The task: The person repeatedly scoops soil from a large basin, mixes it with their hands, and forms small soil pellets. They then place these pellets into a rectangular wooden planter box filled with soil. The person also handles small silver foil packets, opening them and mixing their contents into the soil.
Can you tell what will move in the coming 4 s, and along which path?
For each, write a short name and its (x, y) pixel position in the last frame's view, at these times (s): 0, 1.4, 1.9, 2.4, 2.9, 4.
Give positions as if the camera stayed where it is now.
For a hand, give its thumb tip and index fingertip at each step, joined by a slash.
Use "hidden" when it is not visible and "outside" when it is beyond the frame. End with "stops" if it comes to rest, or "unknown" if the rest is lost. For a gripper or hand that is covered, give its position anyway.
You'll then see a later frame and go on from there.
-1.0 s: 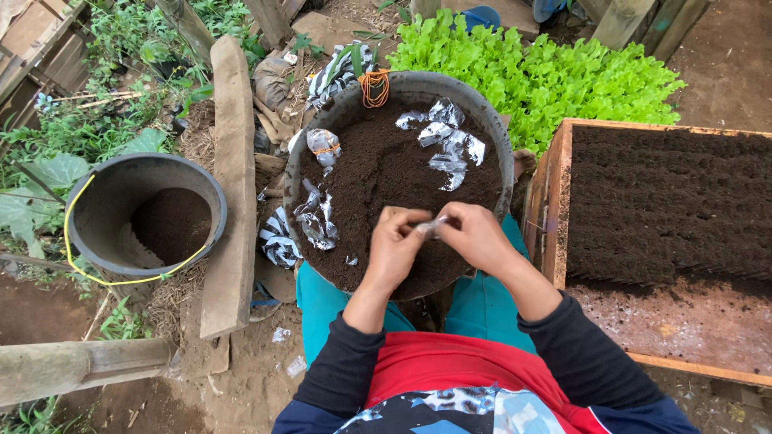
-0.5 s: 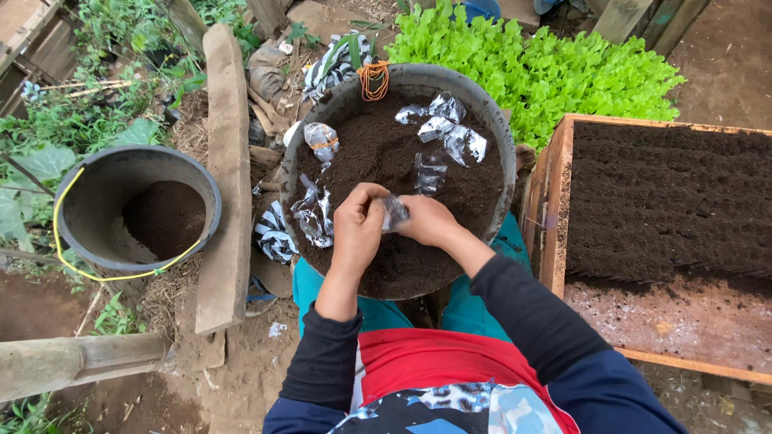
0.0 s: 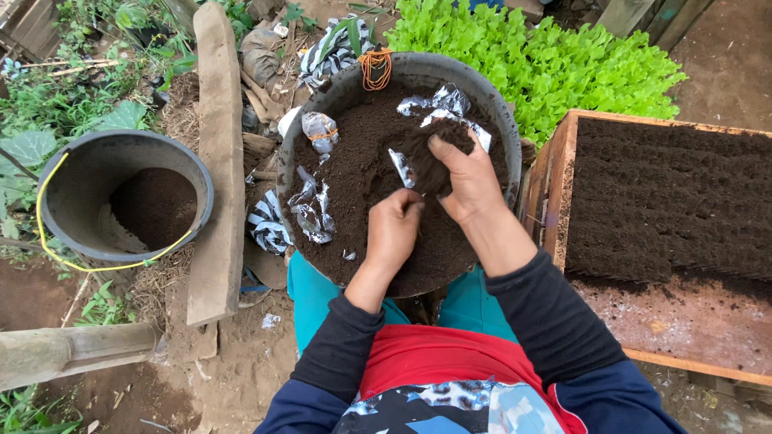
small clear plastic seedling bag: (407, 176) (394, 199) (409, 199) (415, 192) (715, 271) hidden
left hand: (418, 206)/(425, 202) (377, 164)/(394, 183) (372, 175)/(404, 187) (375, 170)/(411, 175) (395, 191)/(398, 193) (350, 186)/(355, 193)
right hand: (425, 138)/(440, 126) (405, 243)/(410, 205) (418, 149)/(427, 128) (428, 195)/(429, 177) (729, 269)/(746, 268) (586, 177)/(582, 172)

